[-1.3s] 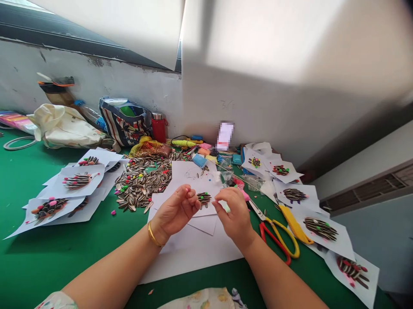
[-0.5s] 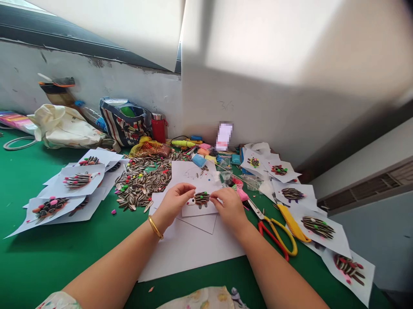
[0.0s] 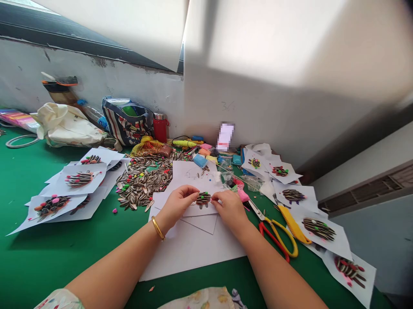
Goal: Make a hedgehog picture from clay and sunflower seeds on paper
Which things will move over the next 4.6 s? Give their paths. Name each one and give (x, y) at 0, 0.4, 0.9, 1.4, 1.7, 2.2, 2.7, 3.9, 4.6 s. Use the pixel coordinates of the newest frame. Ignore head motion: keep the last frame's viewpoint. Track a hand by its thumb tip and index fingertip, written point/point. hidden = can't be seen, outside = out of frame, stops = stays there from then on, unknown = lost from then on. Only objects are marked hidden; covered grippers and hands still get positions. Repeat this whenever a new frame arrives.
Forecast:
right hand: (213, 201)/(212, 202) (212, 201)/(211, 202) (212, 200)/(209, 201) (211, 200)/(209, 201) (211, 200)/(209, 201) (213, 198)/(209, 196) (214, 196)/(212, 194) (208, 195)/(208, 194) (212, 197)/(208, 199)

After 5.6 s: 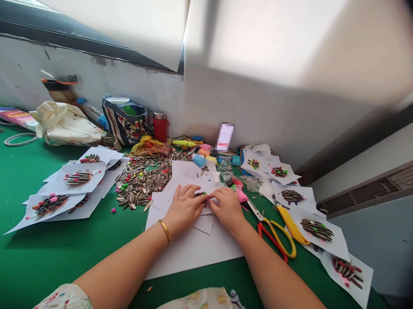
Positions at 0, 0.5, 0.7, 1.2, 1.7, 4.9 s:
paper with seed and clay hedgehog: (203, 198) (203, 198) (203, 198) (203, 198) (201, 201) (80, 169)
small blank white paper: (204, 223) (204, 223) (204, 223) (204, 223) (204, 223) (204, 212)
left hand: (202, 204)/(210, 197) (202, 204)/(207, 197) (203, 205)/(208, 199) (180, 190)/(182, 186) (185, 193)/(185, 194) (205, 197)/(218, 192)
right hand: (211, 200)/(209, 198) (211, 200)/(209, 200) (211, 200)/(209, 201) (222, 202)/(215, 198) (221, 203)/(215, 201) (197, 230)/(199, 221)

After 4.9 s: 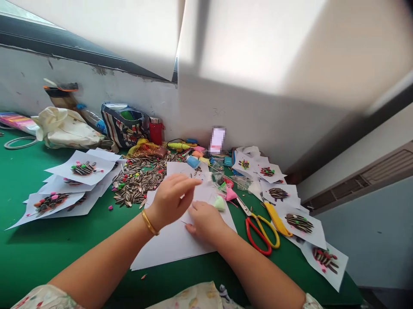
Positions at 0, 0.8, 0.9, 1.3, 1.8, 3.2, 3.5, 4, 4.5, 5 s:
small blank white paper: (194, 207) (200, 186) (195, 191) (195, 189) (197, 191) (195, 195) stops
left hand: (192, 190)/(202, 185) (172, 175)/(170, 170) (181, 175)/(186, 178) (184, 180)/(176, 167) (195, 203)/(195, 185) (182, 184)/(183, 185) (183, 185)/(184, 188) stops
right hand: (188, 225)/(191, 216) (211, 188)/(207, 184) (212, 189)/(207, 183) (211, 188)/(206, 187) (202, 202)/(196, 199) (209, 189)/(210, 188) stops

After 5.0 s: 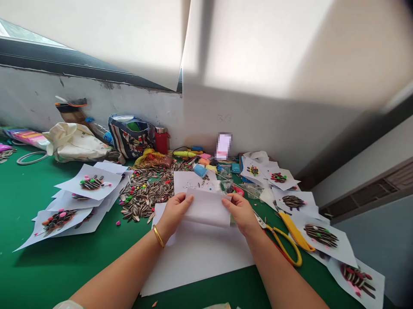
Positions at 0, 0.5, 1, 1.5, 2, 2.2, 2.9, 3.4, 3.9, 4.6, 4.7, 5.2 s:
small blank white paper: (208, 208) (208, 207) (207, 208) (208, 227) (209, 210) (209, 208) (209, 210) (204, 217) (210, 205) (206, 213) stops
left hand: (194, 197)/(196, 199) (194, 197)/(195, 200) (194, 197)/(195, 201) (201, 207)/(199, 213) (206, 211)/(209, 201) (203, 206)/(203, 204) (195, 198)/(198, 199) (185, 191)/(186, 191) (203, 205)/(206, 207) (199, 206)/(202, 210) (202, 212)/(205, 216) (192, 199)/(196, 201)
right hand: (222, 199)/(223, 199) (222, 199)/(223, 200) (222, 199)/(223, 200) (217, 220)/(215, 221) (218, 204)/(215, 207) (218, 203)/(216, 205) (216, 205)/(215, 206) (213, 210)/(211, 211) (220, 201)/(217, 202) (219, 206)/(223, 188) (216, 210)/(213, 200) (222, 204)/(218, 207)

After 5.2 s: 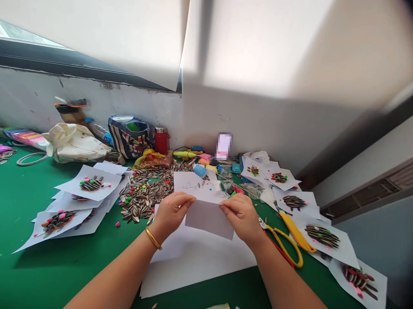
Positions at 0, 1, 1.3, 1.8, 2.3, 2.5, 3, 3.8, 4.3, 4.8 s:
small blank white paper: (208, 216) (204, 229) (191, 210) (208, 210) (199, 200) (196, 199) (192, 197) (178, 187) (179, 189) (181, 189)
red and yellow scissors: (275, 236) (275, 236) (275, 236) (275, 236) (275, 236) (275, 236) (270, 236) (221, 278) stops
left hand: (193, 200)/(197, 201) (199, 208)/(199, 212) (184, 191)/(183, 194) (182, 190)/(181, 188) (198, 202)/(200, 198) (195, 200)/(196, 195) (193, 199)/(193, 193) (179, 189)/(178, 182) (181, 190)/(180, 182) (182, 191)/(181, 184)
right hand: (222, 205)/(219, 208) (216, 214)/(214, 220) (231, 202)/(228, 204) (223, 202)/(220, 211) (216, 203)/(208, 204) (234, 214)/(226, 205) (278, 247)/(272, 226) (235, 262)/(210, 253) (236, 256)/(212, 252) (236, 256)/(211, 252)

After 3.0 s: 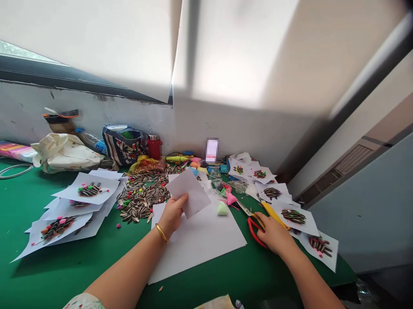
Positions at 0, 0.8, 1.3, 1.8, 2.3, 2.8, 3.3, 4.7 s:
small blank white paper: (188, 193) (175, 186) (177, 187) (178, 188) (183, 189) (184, 190) (192, 197) (194, 202)
red and yellow scissors: (254, 220) (215, 235) (216, 234) (215, 234) (217, 228) stops
left hand: (189, 195)/(188, 191) (176, 188)/(175, 182) (178, 188)/(177, 182) (179, 188)/(178, 183) (185, 191)/(184, 183) (185, 192)/(185, 187) (192, 199)/(194, 192) (193, 202)/(195, 196)
right hand: (262, 230)/(257, 214) (226, 235)/(207, 234) (227, 231)/(208, 233) (227, 231)/(207, 233) (230, 221)/(209, 228) (230, 220)/(211, 230) (235, 219)/(210, 230) (235, 219)/(212, 230)

